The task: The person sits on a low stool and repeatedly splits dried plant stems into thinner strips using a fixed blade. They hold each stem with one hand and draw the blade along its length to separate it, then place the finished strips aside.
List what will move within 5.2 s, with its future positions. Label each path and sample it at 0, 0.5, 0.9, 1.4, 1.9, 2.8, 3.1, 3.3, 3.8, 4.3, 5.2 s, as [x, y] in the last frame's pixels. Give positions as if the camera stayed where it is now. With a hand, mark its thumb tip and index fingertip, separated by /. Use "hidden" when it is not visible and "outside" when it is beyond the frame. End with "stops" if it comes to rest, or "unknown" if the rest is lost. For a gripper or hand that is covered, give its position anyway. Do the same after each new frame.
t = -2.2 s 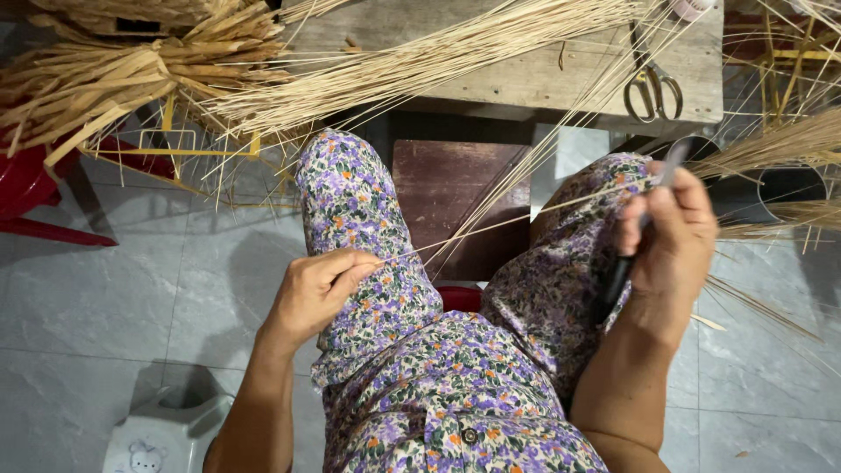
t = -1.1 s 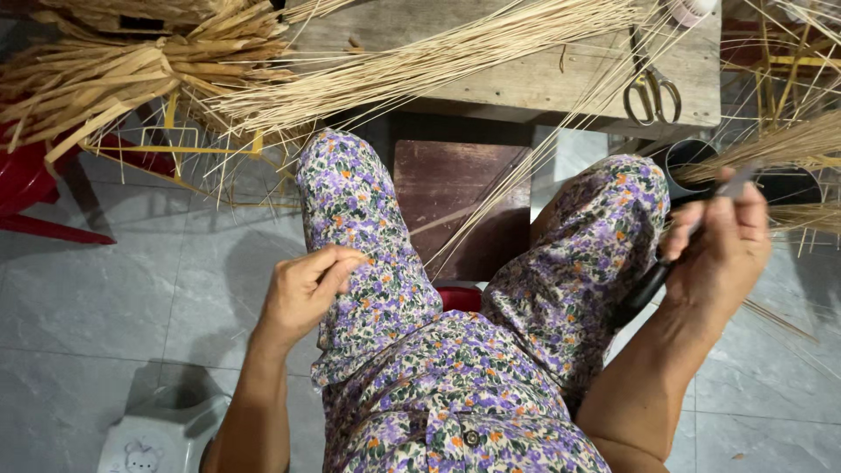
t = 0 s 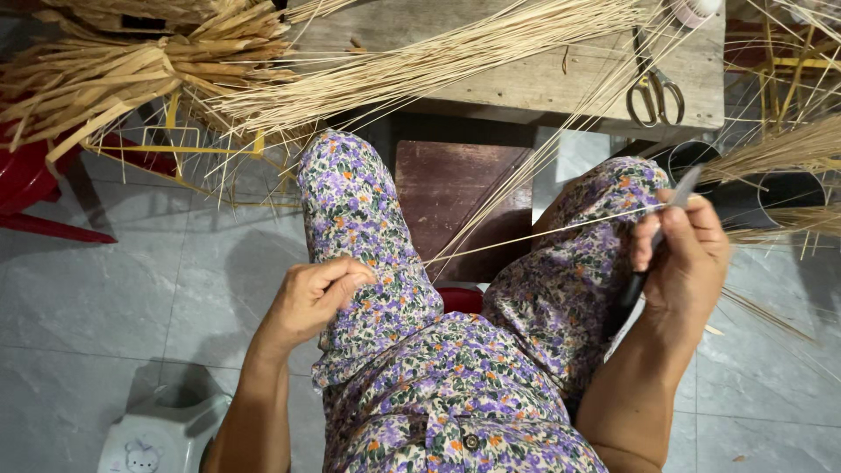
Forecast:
black-handled knife: [653, 250] [650, 243] [528, 268] [641, 233] [540, 253] [580, 248] [656, 245] [532, 273] [512, 283] [508, 276] [645, 254]
thin dried plant stem: [519, 239] [527, 230] [506, 231] [508, 227] [504, 221] [506, 208] [484, 214] [471, 218] [471, 187] [482, 216] [513, 235]
left hand: [363, 275]/[372, 277] [383, 274]/[394, 272] [403, 273]/[411, 272] [354, 269]/[362, 275] [388, 263]/[398, 273] [390, 251]/[401, 261] [356, 253]/[370, 258] [399, 253]/[413, 264] [399, 250]/[416, 267] [422, 278]/[437, 287] [364, 298]/[381, 309]
right hand: [673, 207]/[664, 197] [671, 200]/[663, 187] [515, 234]/[500, 220] [668, 188]/[657, 175] [535, 217]/[524, 192] [582, 194]/[567, 180] [687, 183]/[679, 155] [515, 237]/[503, 200] [490, 250]/[469, 209] [492, 234]/[475, 220] [671, 183]/[656, 164]

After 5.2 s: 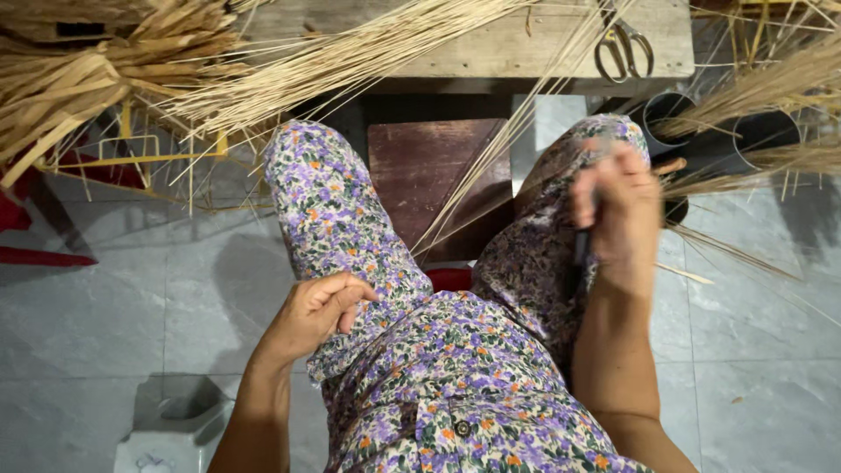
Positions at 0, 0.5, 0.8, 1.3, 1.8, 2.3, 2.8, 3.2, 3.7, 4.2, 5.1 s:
black-handled knife: [589, 221] [510, 242] [594, 221] [489, 259] [527, 246] [585, 227] [572, 226] [587, 241] [483, 278] [529, 247] [563, 223]
thin dried plant stem: [480, 217] [474, 206] [488, 215] [480, 174] [485, 208] [446, 183] [485, 207] [391, 128] [262, 211] [522, 177] [502, 188]
left hand: [356, 287]/[372, 295] [411, 262]/[426, 271] [365, 283]/[381, 291] [428, 242]/[438, 231] [415, 260]/[428, 263] [364, 263]/[377, 261] [375, 261]/[386, 258] [336, 239]/[348, 232] [384, 198]/[387, 190] [423, 259]/[423, 233] [377, 267]/[392, 253]
right hand: [603, 158]/[590, 143] [494, 206]/[481, 190] [606, 164]/[604, 152] [468, 230]/[452, 210] [509, 204]/[496, 189] [583, 185]/[573, 156] [573, 178]/[560, 163] [587, 198]/[572, 177] [456, 256]/[427, 229] [514, 206]/[495, 179] [563, 178]/[554, 154]

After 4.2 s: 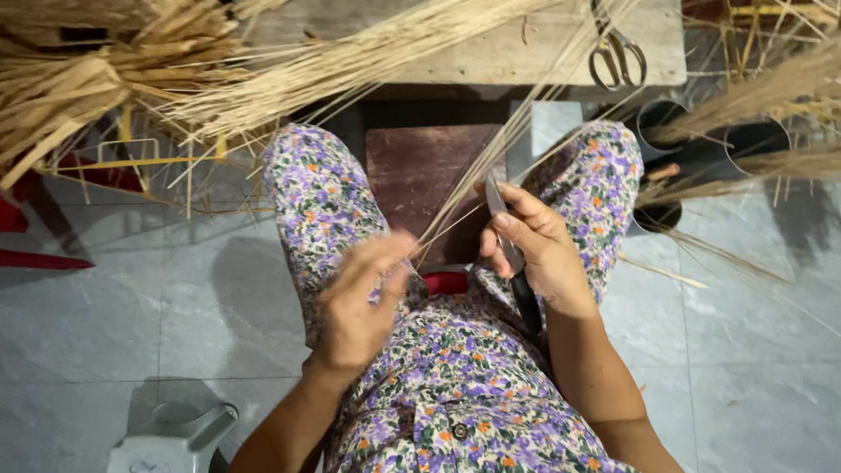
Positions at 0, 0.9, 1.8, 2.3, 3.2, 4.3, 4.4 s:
black-handled knife: [513, 256] [548, 233] [599, 228] [471, 286] [556, 250] [482, 275] [493, 266]
thin dried plant stem: [506, 187] [487, 197] [497, 208] hidden hidden [469, 194] [478, 200]
left hand: [407, 267]/[406, 241] [362, 274]/[378, 261] [350, 284]/[366, 275] [392, 291]/[413, 306] [355, 271]/[374, 279] [399, 259]/[413, 268] [398, 258]/[412, 269]
right hand: [498, 215]/[480, 188] [548, 188]/[539, 164] [616, 172]/[613, 151] [440, 266]/[418, 242] [546, 211]/[539, 177] [460, 245]/[443, 223] [475, 228]/[461, 209]

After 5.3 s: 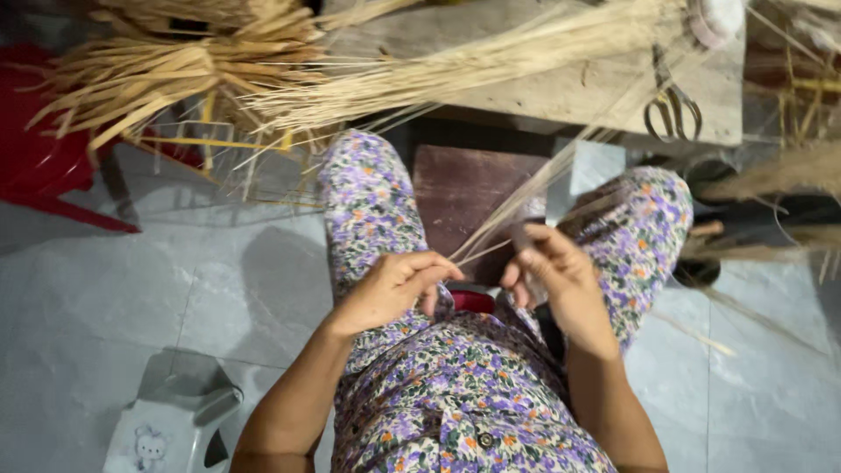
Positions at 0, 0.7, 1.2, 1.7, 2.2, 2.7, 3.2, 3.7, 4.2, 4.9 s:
black-handled knife: [536, 289] [629, 244] [586, 209] [581, 192] [566, 170] [567, 179] [563, 191] [558, 196] [545, 226] [637, 267]
thin dried plant stem: [526, 236] [527, 155] [529, 170] hidden hidden hidden hidden hidden hidden hidden
thin dried plant stem: hidden hidden hidden hidden hidden hidden [457, 8] [623, 69] [562, 160] [473, 250]
left hand: [443, 270]/[457, 279] [512, 165]/[524, 165] [516, 179]/[518, 179] [493, 77]/[497, 74] [437, 24]/[435, 21] [440, 18]/[439, 18] outside [530, 21]/[538, 18] [520, 167]/[517, 163] [326, 276]/[332, 272]
right hand: [526, 251]/[516, 231] [659, 190]/[650, 174] [594, 173]/[578, 163] [588, 162]/[571, 152] [571, 143]/[558, 135] [570, 152]/[557, 141] [567, 157]/[553, 148] [562, 160]/[548, 149] [541, 191]/[538, 164] [674, 230]/[670, 215]

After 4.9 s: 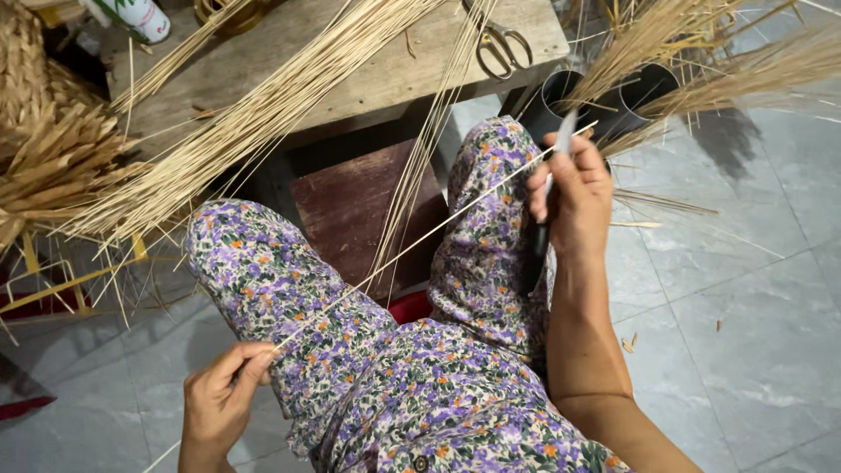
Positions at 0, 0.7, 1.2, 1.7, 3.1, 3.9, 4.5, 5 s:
black-handled knife: [548, 200] [388, 291] [518, 205] [441, 280] [398, 292] [509, 239] [488, 242] [498, 250]
thin dried plant stem: [394, 258] [359, 252] [398, 242] [352, 196] [380, 244] [320, 236] [390, 257] [330, 228]
left hand: [265, 355]/[270, 346] [316, 312]/[320, 306] [252, 368]/[256, 358] [276, 342]/[283, 330] [318, 330]/[324, 324] [257, 359]/[262, 348] [275, 369]/[281, 359] [269, 352]/[280, 346]
right hand: [562, 152]/[554, 139] [361, 275]/[341, 255] [517, 161]/[505, 151] [409, 262]/[383, 230] [376, 272]/[356, 262] [497, 193]/[483, 170] [472, 199]/[459, 187] [489, 208]/[472, 179]

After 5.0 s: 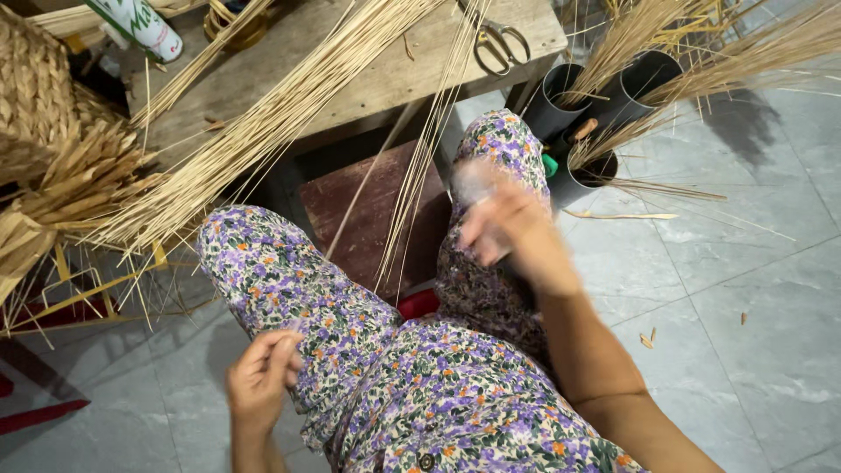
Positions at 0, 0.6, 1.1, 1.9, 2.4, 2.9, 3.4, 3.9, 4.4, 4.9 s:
black-handled knife: [497, 239] [456, 268] [551, 210] [443, 272] [447, 259] [452, 259] [435, 273] [543, 194] [408, 288] [535, 199]
thin dried plant stem: [342, 226] [392, 241] [289, 208] [455, 153] [460, 139] [467, 139] [439, 178] [427, 218] [392, 229] [419, 227]
left hand: [289, 342]/[299, 336] [310, 345]/[319, 339] [260, 368]/[271, 363] outside unknown
right hand: [486, 199]/[471, 173] [428, 225]/[413, 214] [540, 163]/[532, 135] [415, 247]/[397, 242] [420, 236]/[402, 233] [423, 233]/[405, 230] [410, 249]/[388, 236] [541, 148]/[527, 129] [382, 271]/[359, 253] [534, 151]/[520, 135]

